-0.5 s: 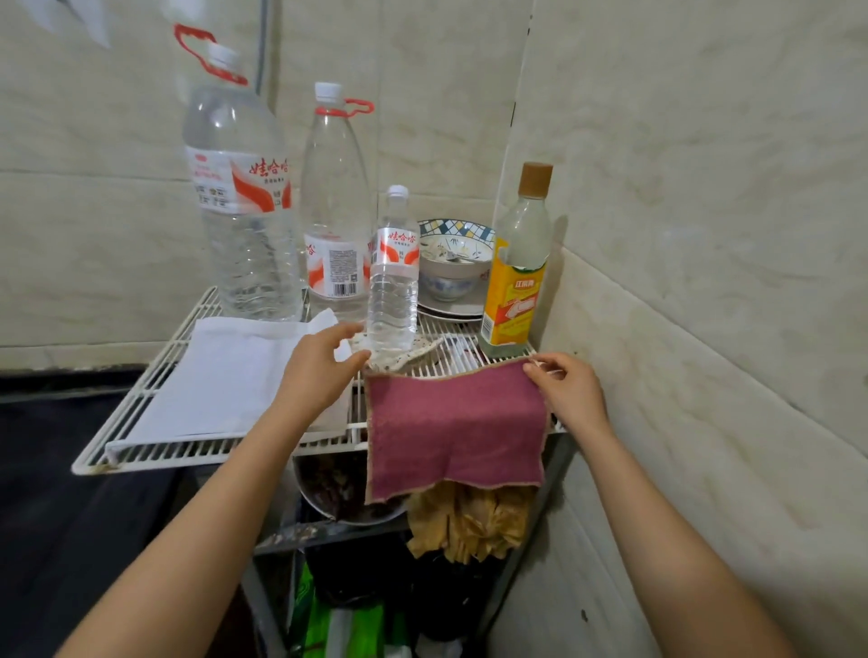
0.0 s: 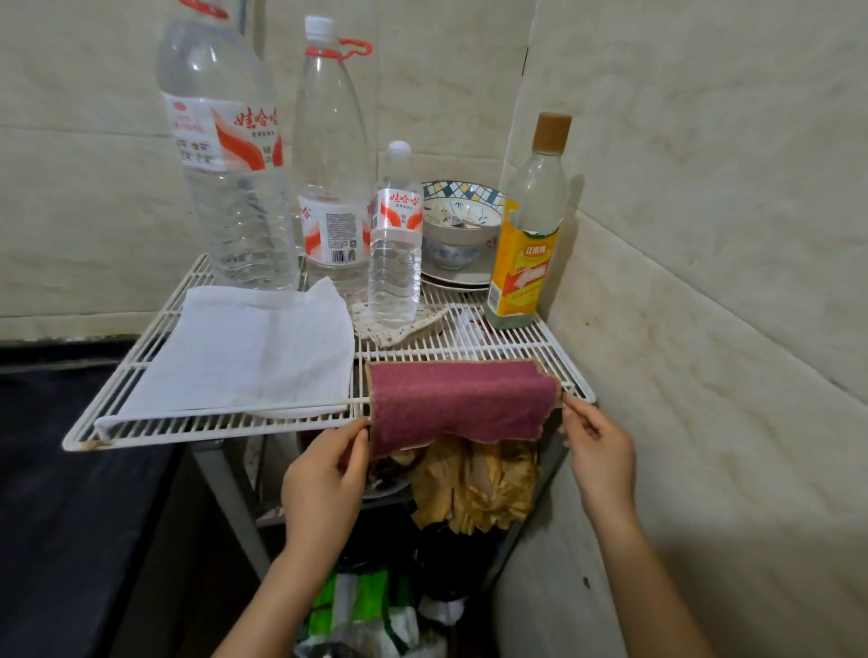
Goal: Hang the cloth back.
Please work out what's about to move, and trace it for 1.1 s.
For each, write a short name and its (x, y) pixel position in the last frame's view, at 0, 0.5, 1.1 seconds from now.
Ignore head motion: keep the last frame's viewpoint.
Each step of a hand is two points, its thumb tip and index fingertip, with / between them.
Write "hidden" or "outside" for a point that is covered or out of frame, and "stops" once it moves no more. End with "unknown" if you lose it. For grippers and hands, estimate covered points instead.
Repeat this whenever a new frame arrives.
magenta cloth with tan trim: (461, 403) (459, 408) (467, 432)
left hand: (366, 430)/(368, 414) (403, 411)/(397, 377) (390, 454)/(376, 489)
right hand: (564, 409)/(560, 388) (539, 401)/(527, 377) (550, 436)/(551, 451)

